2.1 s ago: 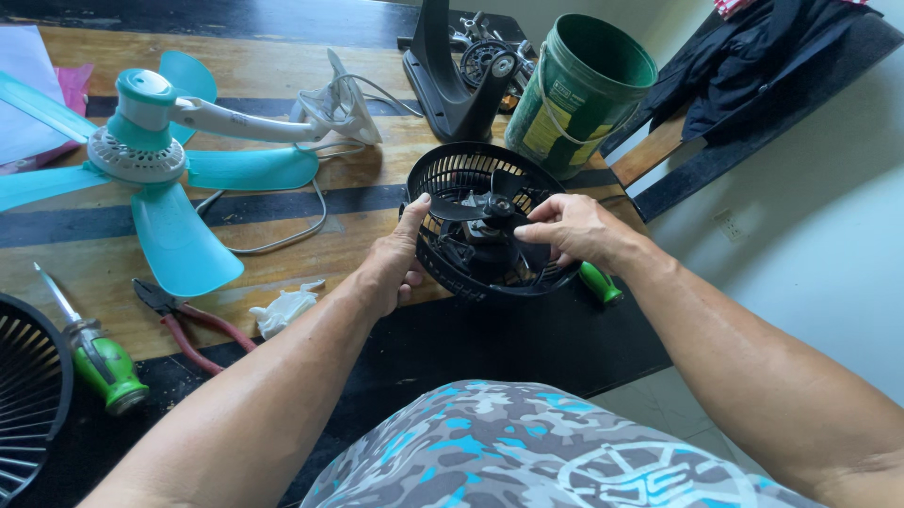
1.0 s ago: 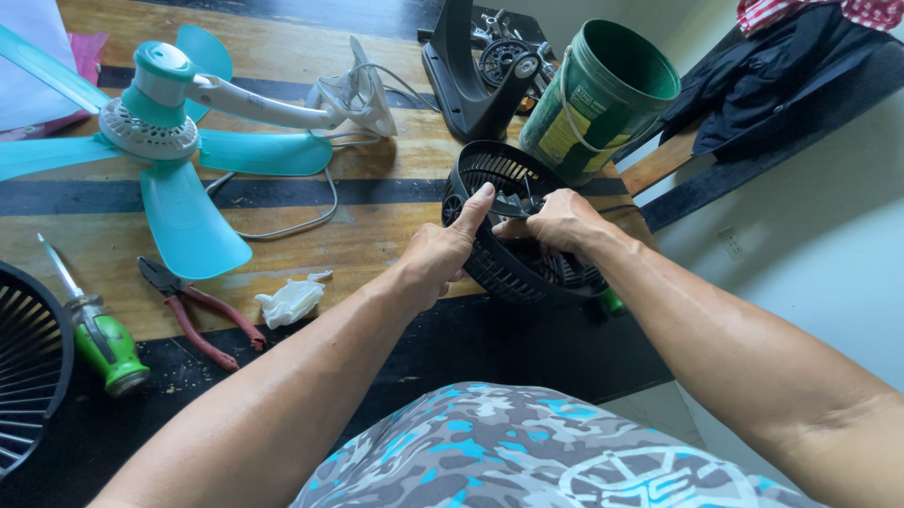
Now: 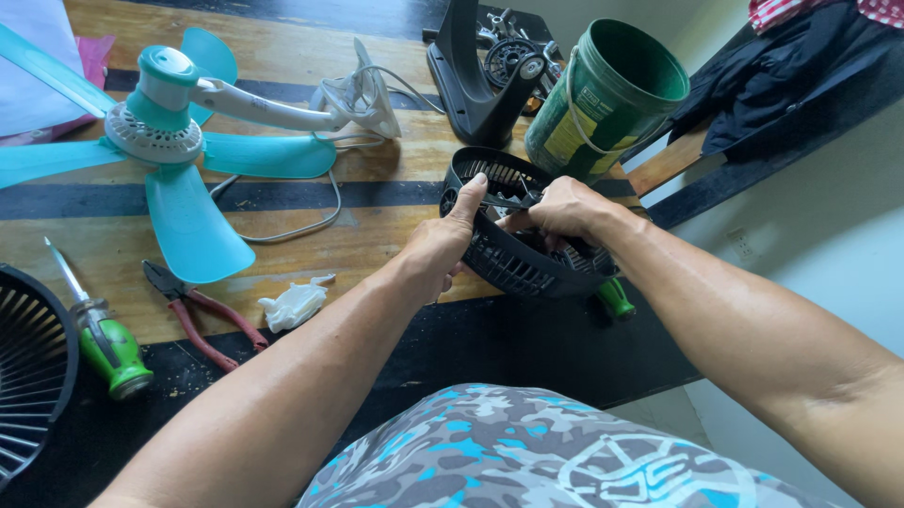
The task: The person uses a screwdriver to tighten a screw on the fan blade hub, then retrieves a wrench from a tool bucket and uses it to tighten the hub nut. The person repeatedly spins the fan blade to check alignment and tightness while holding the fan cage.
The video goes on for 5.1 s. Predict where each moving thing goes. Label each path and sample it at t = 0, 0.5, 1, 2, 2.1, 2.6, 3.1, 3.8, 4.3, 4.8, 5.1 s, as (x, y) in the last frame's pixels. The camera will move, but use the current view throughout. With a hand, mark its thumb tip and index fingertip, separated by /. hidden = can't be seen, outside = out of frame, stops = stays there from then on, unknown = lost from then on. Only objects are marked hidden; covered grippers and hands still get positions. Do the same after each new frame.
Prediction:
black fan cage with motor: (523, 226) (527, 226) (528, 230) (548, 238) (545, 234) (553, 240) (531, 239) stops
black fan blade: (528, 202) (531, 208) (526, 212) (555, 224) (555, 225) (541, 231) (529, 228) stops
left hand: (477, 178)/(477, 248) (470, 176)/(474, 246) (451, 182)/(460, 244) (461, 206)/(472, 187) (464, 196)/(474, 183) (490, 193)/(479, 172) (474, 201)/(473, 197) (477, 225)/(486, 235) (490, 227)/(496, 240) (488, 218)/(496, 230) (488, 217)/(495, 229)
right hand: (500, 228)/(537, 234) (518, 233)/(532, 237) (520, 233)/(531, 239) (551, 249)/(556, 190) (550, 250)/(550, 206) (536, 226)/(556, 216) (534, 223)/(553, 218) (538, 228)/(554, 222) (541, 227)/(560, 222) (534, 226)/(554, 219) (535, 227)/(553, 218)

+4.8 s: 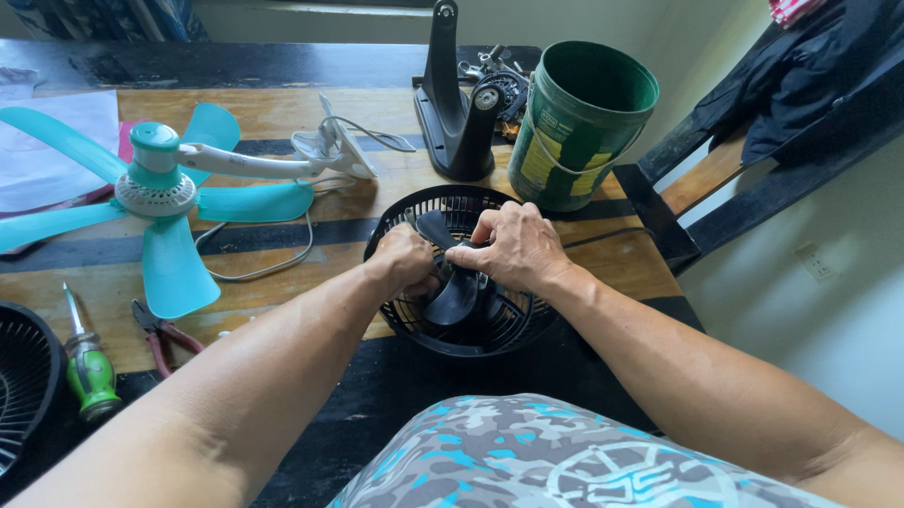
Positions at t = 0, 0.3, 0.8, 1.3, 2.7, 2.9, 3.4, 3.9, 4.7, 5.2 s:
left hand: (432, 249)/(440, 260) (430, 248)/(438, 260) (432, 256)/(435, 266) (437, 256)/(414, 244) (415, 232)/(414, 237) (421, 239)/(418, 243) (421, 244)/(414, 242) (429, 267)/(415, 265) (434, 274)/(425, 269) (436, 273)/(423, 266)
right hand: (449, 257)/(481, 248) (449, 257)/(479, 247) (448, 257)/(480, 246) (452, 256)/(482, 248) (451, 265)/(441, 215) stops

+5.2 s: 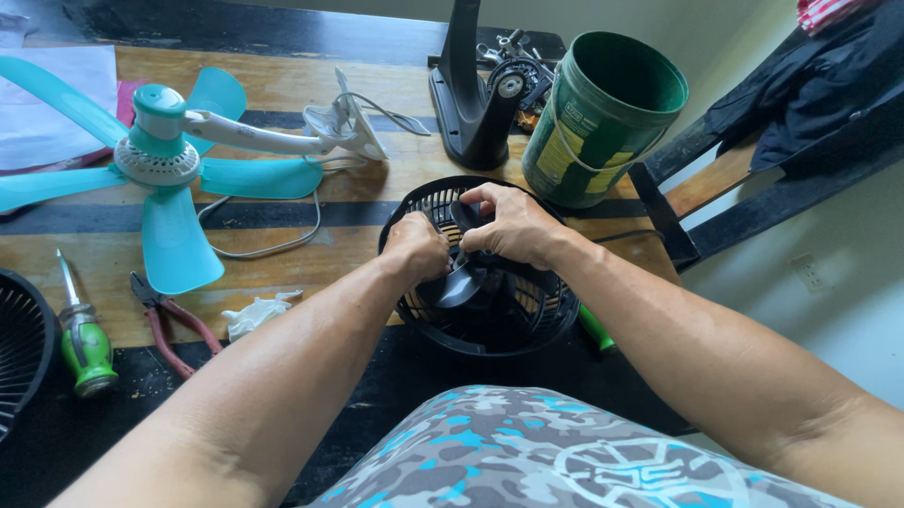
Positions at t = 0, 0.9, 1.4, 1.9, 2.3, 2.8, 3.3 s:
left hand: (449, 257)/(435, 249) (440, 252)/(431, 253) (443, 253)/(436, 253) (447, 251)/(442, 255) (442, 228)/(446, 246) (447, 253)/(438, 259) (447, 249)/(444, 262)

